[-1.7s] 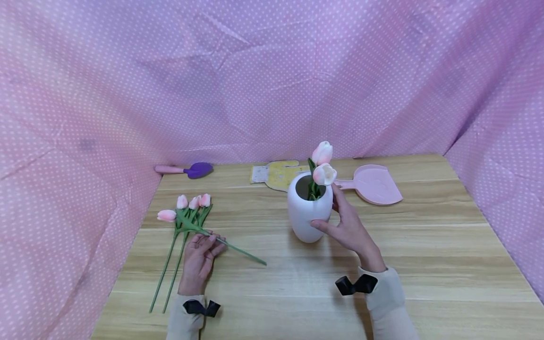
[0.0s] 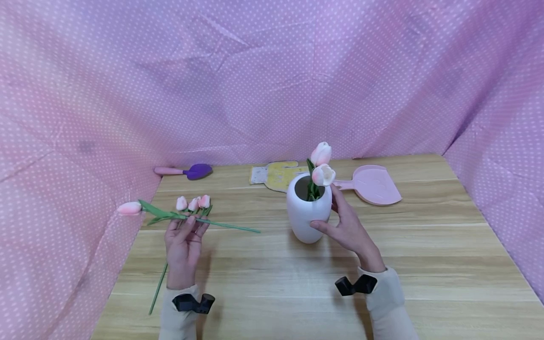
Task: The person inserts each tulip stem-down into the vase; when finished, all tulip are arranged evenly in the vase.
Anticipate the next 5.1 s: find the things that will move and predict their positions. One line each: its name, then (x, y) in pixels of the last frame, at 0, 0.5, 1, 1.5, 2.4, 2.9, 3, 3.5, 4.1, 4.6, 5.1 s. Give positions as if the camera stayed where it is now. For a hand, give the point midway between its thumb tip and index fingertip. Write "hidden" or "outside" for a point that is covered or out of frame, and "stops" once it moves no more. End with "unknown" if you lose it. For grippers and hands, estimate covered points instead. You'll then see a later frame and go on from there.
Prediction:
pink tulip with green stem: (183, 217) (180, 209) (183, 200) (190, 187) (195, 174) (204, 175) (211, 173) (243, 163) (274, 159) (305, 180) (305, 180)
left hand: (185, 215) (184, 207) (188, 198) (195, 185) (216, 172) (234, 172) (239, 172) (270, 168) (292, 174) (289, 180) (254, 180)

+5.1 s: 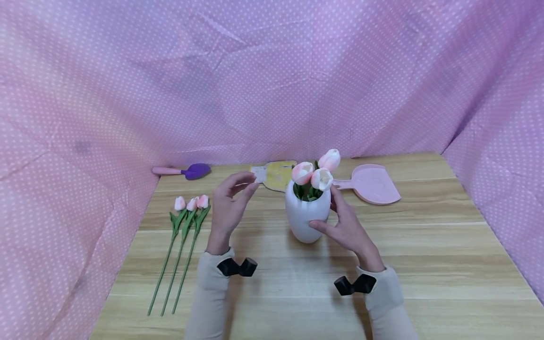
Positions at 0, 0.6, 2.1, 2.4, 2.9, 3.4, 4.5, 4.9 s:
left hand: (252, 180) (203, 187) (182, 230) (187, 236) (194, 241) (196, 243) (198, 239) (198, 239)

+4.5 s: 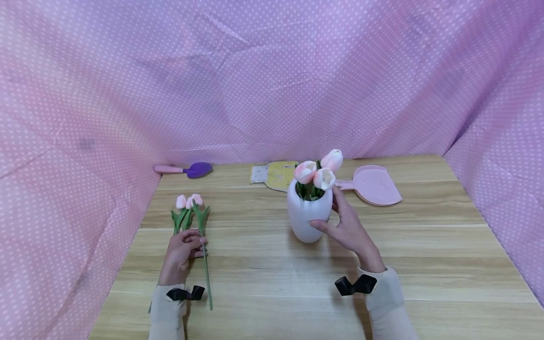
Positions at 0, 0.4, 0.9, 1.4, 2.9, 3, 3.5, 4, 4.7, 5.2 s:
pink tulip with green stem: (204, 242) (205, 241) (205, 240) (202, 236) (191, 230) (191, 230) (187, 223) (186, 219) (189, 209) (195, 203)
left hand: (200, 238) (200, 238) (201, 238) (198, 238) (188, 229) (187, 228) (183, 220) (180, 214) (183, 205) (187, 202)

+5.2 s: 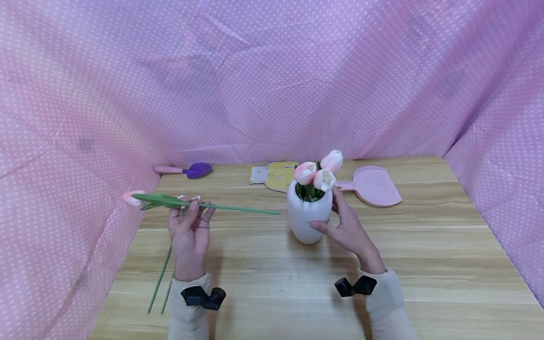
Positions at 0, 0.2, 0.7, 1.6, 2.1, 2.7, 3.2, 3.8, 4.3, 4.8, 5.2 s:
pink tulip with green stem: (194, 204) (196, 203) (208, 197) (210, 187) (219, 181) (224, 175) (237, 171) (253, 169) (275, 175) (299, 185) (299, 185)
left hand: (187, 202) (188, 201) (203, 195) (210, 182) (222, 178) (227, 171) (246, 170) (272, 176) (290, 187) (287, 190) (258, 188)

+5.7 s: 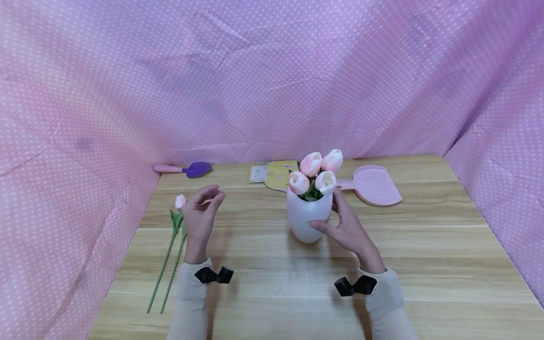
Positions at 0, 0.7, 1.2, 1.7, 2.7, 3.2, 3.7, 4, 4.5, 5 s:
pink tulip with green stem: (182, 244) (182, 244) (182, 244) (182, 244) (185, 240) (190, 240) (192, 240) (190, 240) (187, 236) (181, 234)
left hand: (216, 191) (181, 209) (174, 222) (178, 232) (182, 246) (189, 243) (192, 236) (190, 236) (188, 234) (185, 233)

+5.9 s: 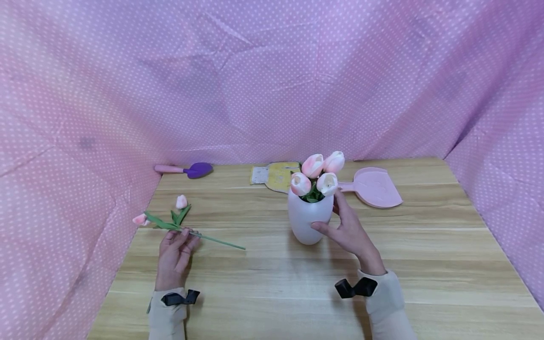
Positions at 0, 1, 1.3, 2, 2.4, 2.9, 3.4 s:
pink tulip with green stem: (183, 230) (182, 218) (185, 213) (194, 204) (202, 198) (211, 192) (221, 187)
left hand: (180, 231) (177, 218) (179, 212) (189, 202) (196, 197) (206, 189) (217, 183)

